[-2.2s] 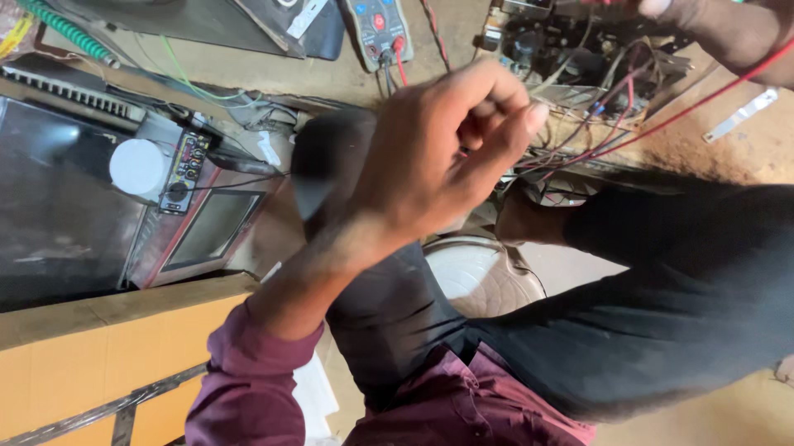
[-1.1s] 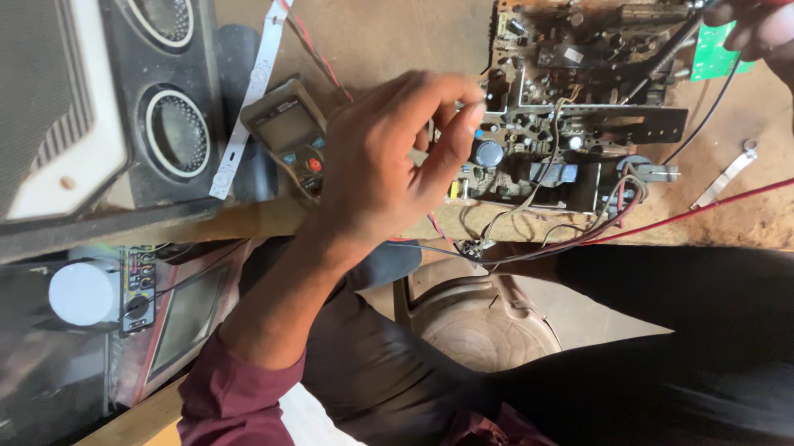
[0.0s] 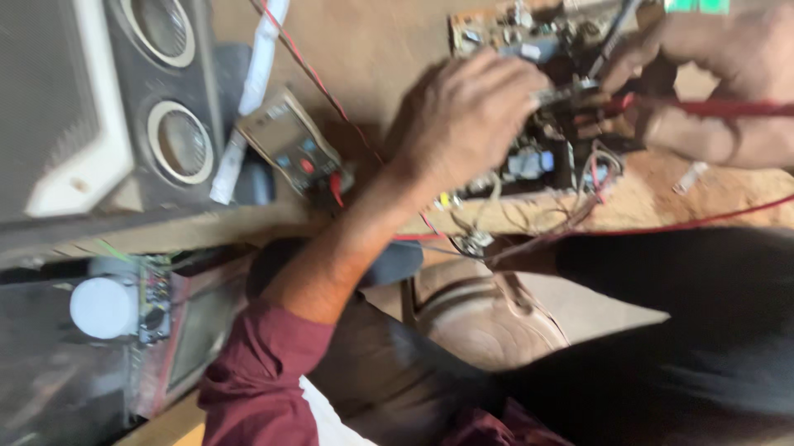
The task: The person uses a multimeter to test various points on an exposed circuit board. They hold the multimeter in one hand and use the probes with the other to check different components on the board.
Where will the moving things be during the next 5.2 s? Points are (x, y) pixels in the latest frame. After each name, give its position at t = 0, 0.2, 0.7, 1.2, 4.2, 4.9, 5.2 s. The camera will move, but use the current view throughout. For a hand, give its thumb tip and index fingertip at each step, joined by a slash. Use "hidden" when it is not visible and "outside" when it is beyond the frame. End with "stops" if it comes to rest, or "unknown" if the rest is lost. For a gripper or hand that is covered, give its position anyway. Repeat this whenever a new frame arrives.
red test probe with lead: (701, 108) (688, 122) (683, 118) (662, 111) hidden (646, 113) (649, 115)
large brown circuit board: (552, 105) (555, 106) (553, 109) (550, 107) (565, 86) (551, 99) (544, 99)
left hand: (534, 102)/(539, 80) (527, 114)/(548, 68) (520, 112)/(546, 76) (514, 105)/(548, 76) (537, 90)/(544, 68) (518, 109)/(522, 81) (515, 110)/(520, 83)
right hand: (641, 118)/(629, 91) (616, 138)/(624, 102) (635, 122)/(626, 105) (603, 123)/(598, 99) (551, 113)/(543, 98) (608, 125)/(601, 110) (601, 124)/(591, 106)

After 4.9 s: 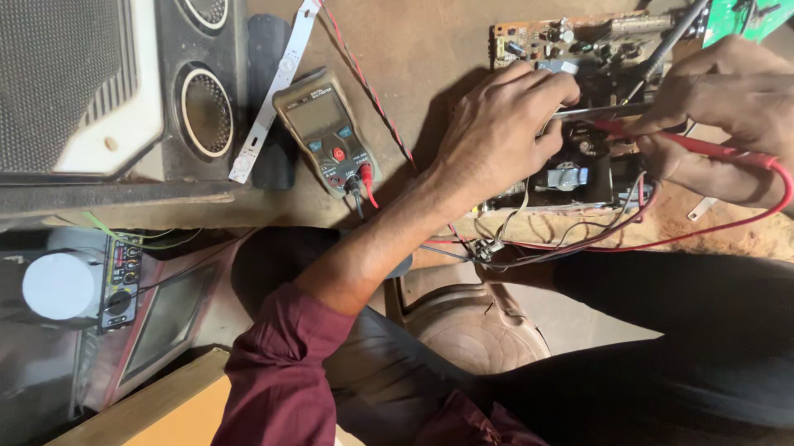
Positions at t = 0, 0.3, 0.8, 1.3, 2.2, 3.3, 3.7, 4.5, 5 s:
red test probe with lead: (682, 141) (680, 145) (692, 141) (701, 114) (787, 215) (710, 149) (714, 135) (571, 277) (568, 280)
large brown circuit board: (581, 118) (572, 118) (574, 121) (584, 121) (596, 129) (605, 118) (599, 113) (602, 113) (587, 122)
left hand: (555, 122)/(566, 95) (552, 123)/(563, 96) (554, 121)/(567, 99) (561, 122)/(577, 94) (568, 124)/(583, 98) (551, 63)/(556, 38) (538, 60)/(542, 21) (559, 85)/(560, 52) (565, 65)/(558, 55)
right hand: (644, 148)/(638, 133) (631, 147)/(624, 129) (647, 148)/(629, 127) (665, 157)/(649, 128) (692, 166)/(681, 114) (674, 130)/(649, 124) (694, 146)/(663, 116) (577, 301)/(532, 265) (566, 292)/(517, 260)

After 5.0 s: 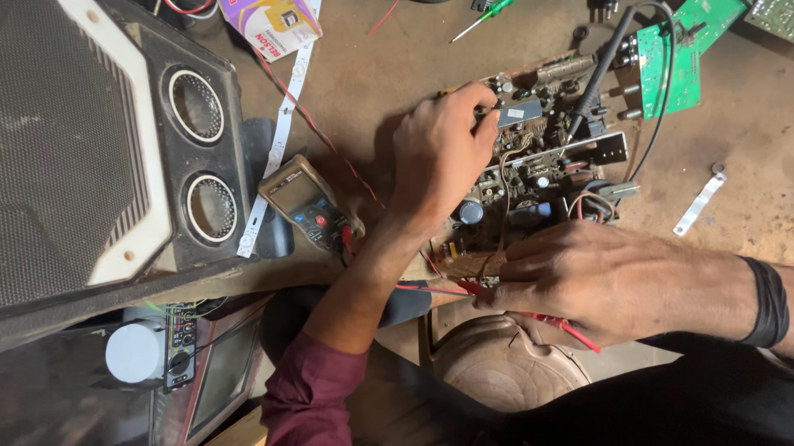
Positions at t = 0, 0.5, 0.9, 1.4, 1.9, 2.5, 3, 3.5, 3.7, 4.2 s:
red test probe with lead: (527, 311) (515, 301) (509, 301) (511, 300) (511, 302) (515, 300) (517, 294) (504, 286) (500, 282) (499, 293)
large brown circuit board: (527, 159) (527, 160) (526, 161) (524, 160) (519, 159) (518, 161) (513, 162) (517, 159) (517, 154) (506, 166)
left hand: (496, 114)/(488, 106) (500, 116)/(497, 115) (484, 105)/(488, 116) (473, 112)/(479, 108) (474, 112)/(476, 106) (483, 115)/(481, 118) (491, 117)/(492, 120) (505, 100)/(507, 108) (508, 94)/(514, 93) (490, 110)/(487, 114)
right hand: (528, 323)/(477, 298) (531, 319)/(482, 298) (520, 313)/(479, 292) (524, 316)/(471, 289) (522, 333)/(474, 292) (522, 327)/(468, 292) (521, 313)/(478, 287) (517, 315)/(478, 276) (515, 307)/(476, 275) (516, 322)/(477, 287)

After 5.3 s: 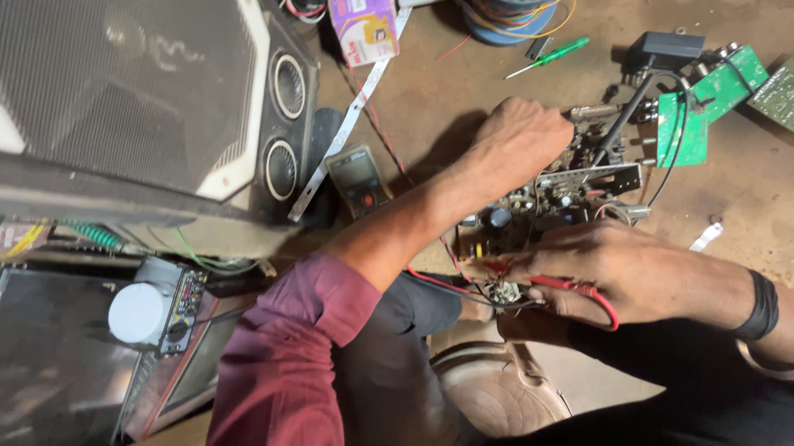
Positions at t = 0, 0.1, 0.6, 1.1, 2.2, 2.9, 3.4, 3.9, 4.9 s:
grey digital multimeter: (361, 183) (361, 183) (361, 183) (361, 183) (361, 183) (361, 183) (361, 183) (361, 183) (417, 152)
red test probe with lead: (546, 280) (546, 283) (548, 282) (550, 282) (651, 93) (602, 133) (601, 134) (591, 128) (578, 126)
left hand: (545, 136)/(543, 141) (546, 138)/(543, 143) (544, 136)/(541, 142) (538, 135)/(538, 140) (521, 111)/(525, 97) (530, 94)/(527, 91) (529, 95)/(525, 93) unknown
right hand: (551, 308)/(506, 275) (552, 310)/(509, 280) (551, 309)/(514, 282) (556, 306)/(515, 276) (712, 101)/(664, 100) (606, 137)/(595, 125) (603, 133)/(596, 124) (601, 124)/(590, 125) (548, 122)/(545, 115)

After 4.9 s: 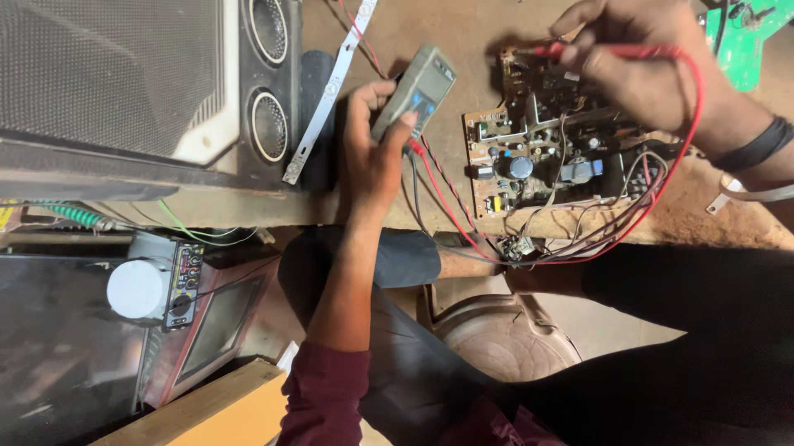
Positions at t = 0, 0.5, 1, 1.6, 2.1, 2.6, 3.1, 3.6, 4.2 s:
grey digital multimeter: (414, 99) (375, 100) (389, 111) (383, 125) stops
red test probe with lead: (608, 52) (593, 68) (582, 79) (594, 64) (583, 74) (617, 50) (604, 47) (590, 56) (589, 54)
left hand: (410, 114)/(390, 83) (359, 119)/(348, 77) (390, 146)/(363, 73) (387, 145)/(381, 81) (394, 143)/(380, 80) (392, 141)/(377, 77) (397, 140)/(367, 71) stops
right hand: (572, 49)/(568, 41) (561, 73)/(547, 66) (548, 84)/(539, 70) (567, 60)/(553, 54) (552, 76)/(545, 59) (571, 48)/(564, 44) (573, 50)/(563, 40) (567, 57)/(552, 45) (561, 57)/(553, 45)

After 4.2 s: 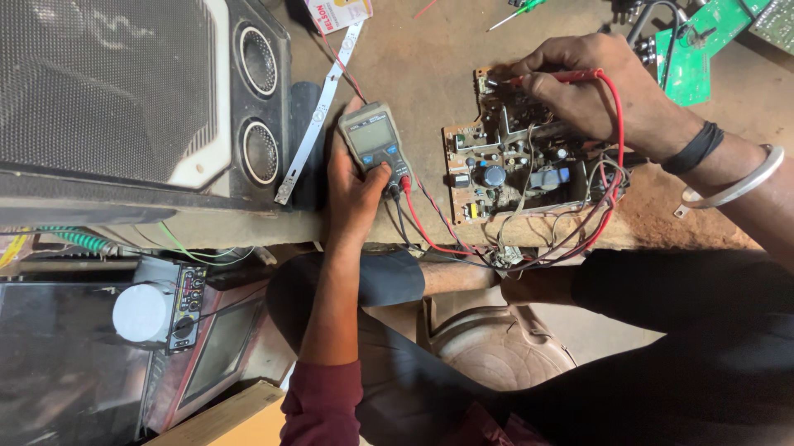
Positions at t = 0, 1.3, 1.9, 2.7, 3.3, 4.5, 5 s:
right hand: (533, 81)/(526, 70) (541, 74)/(537, 65) (540, 79)/(531, 72) (527, 62)/(525, 44) (517, 83)/(529, 74) (519, 82)/(533, 74) (516, 90)/(525, 72)

